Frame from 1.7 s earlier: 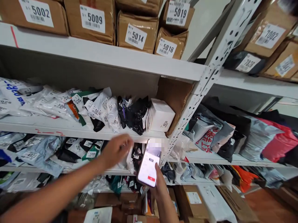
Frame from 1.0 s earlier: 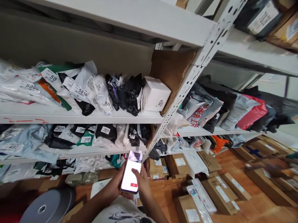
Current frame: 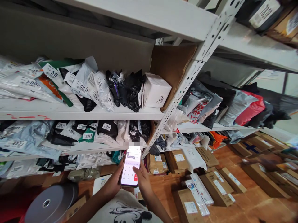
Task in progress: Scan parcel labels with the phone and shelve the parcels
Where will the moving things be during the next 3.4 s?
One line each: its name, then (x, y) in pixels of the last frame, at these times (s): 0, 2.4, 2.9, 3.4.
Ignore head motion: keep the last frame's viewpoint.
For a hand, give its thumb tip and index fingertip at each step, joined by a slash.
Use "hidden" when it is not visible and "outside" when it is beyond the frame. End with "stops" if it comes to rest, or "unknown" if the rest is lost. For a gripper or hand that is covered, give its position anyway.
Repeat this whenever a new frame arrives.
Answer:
smartphone: (131, 165) hidden hidden (151, 160)
black plastic parcel: (135, 131) (136, 136) (138, 139) (139, 139)
left hand: (123, 161)/(130, 159) (136, 127)/(135, 127) (139, 126)/(136, 126) (144, 132)/(142, 128)

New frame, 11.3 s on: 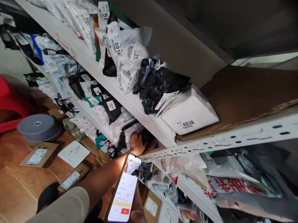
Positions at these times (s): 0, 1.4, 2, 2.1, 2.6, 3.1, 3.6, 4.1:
smartphone: (124, 189) (136, 200) (138, 173) (138, 170) (143, 150) (145, 151) (145, 153) (144, 155)
black plastic parcel: (125, 141) (137, 142) (139, 134) (138, 132) (135, 129) stops
left hand: (145, 141)/(141, 136) (138, 134)/(139, 131) (143, 140)/(136, 132) (141, 140)/(136, 133) (137, 141)/(134, 136) stops
right hand: (128, 209)/(126, 176) (146, 221)/(138, 189) (148, 191)/(142, 171) (146, 186)/(141, 164) (151, 155)/(148, 145) (153, 157)/(150, 146) unknown

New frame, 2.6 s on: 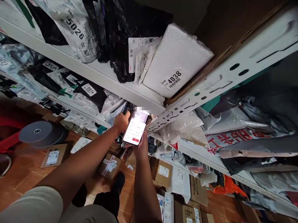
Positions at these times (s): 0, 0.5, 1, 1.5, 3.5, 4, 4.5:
smartphone: (136, 126) (138, 127) (137, 129) (137, 131) (113, 167) (85, 174) (85, 176)
black plastic parcel: (128, 110) (128, 110) (128, 110) (128, 110) (120, 120) stops
left hand: (131, 121)/(128, 117) (131, 120)/(128, 117) (130, 120)/(128, 116) (130, 120)/(128, 116) (103, 160)/(114, 159) unknown

